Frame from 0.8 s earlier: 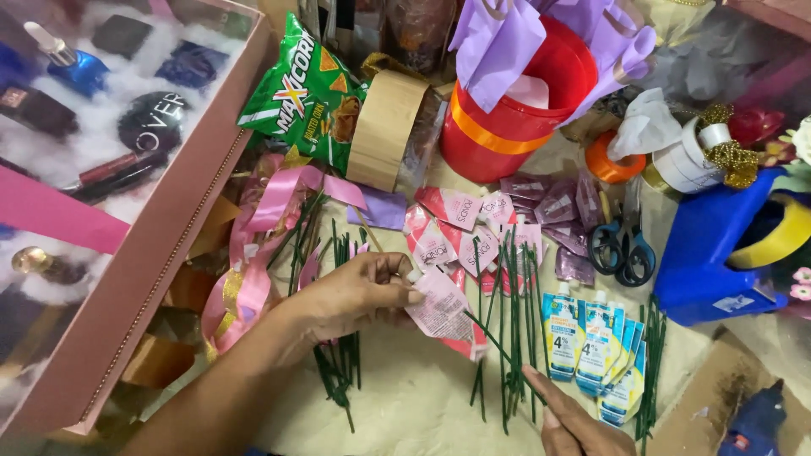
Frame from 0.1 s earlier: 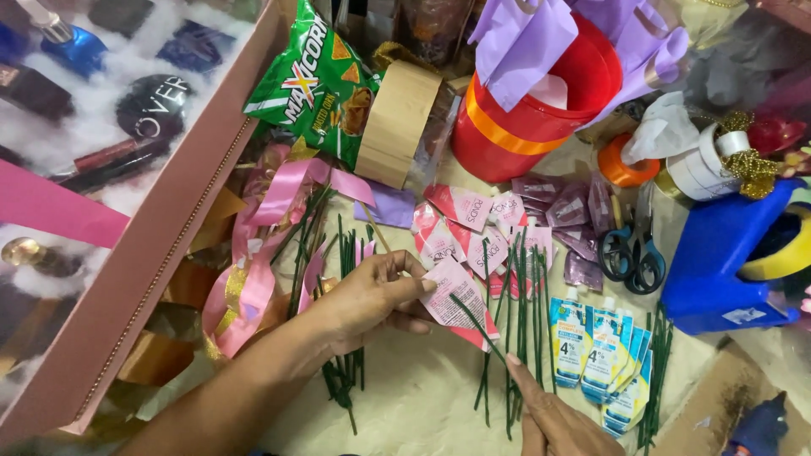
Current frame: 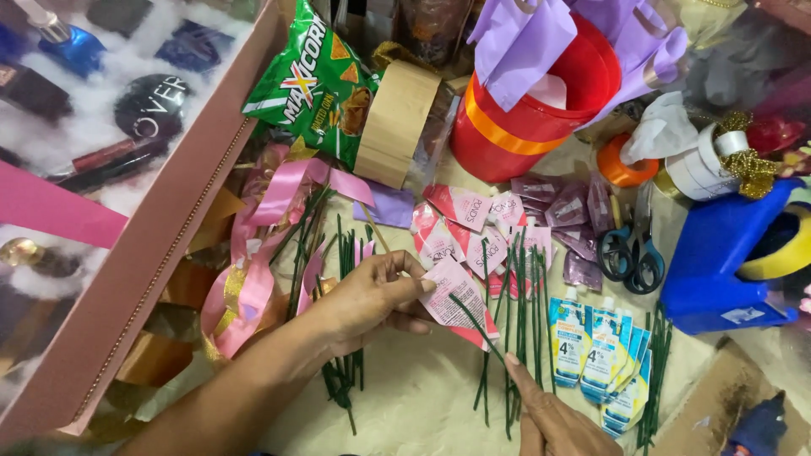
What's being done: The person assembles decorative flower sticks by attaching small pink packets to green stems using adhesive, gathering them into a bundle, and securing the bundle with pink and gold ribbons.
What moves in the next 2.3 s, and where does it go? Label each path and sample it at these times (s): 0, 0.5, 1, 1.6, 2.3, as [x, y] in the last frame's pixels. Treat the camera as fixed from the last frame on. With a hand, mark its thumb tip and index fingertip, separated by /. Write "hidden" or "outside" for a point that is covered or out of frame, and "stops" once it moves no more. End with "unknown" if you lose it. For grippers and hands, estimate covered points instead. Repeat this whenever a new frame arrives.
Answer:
small pink packet: [456, 300] [459, 299] [464, 300] [468, 300] [481, 327]
green stem: [484, 334] [483, 338] [489, 341] [490, 344] [499, 379]
left hand: [434, 283]/[422, 285] [439, 280]/[430, 281] [475, 323]/[481, 309] [474, 305]/[467, 318] [483, 333]/[495, 336]
right hand: [536, 406]/[511, 348] [539, 409]/[509, 351] [534, 414]/[514, 356] [526, 416]/[508, 358] [522, 397]/[527, 342]

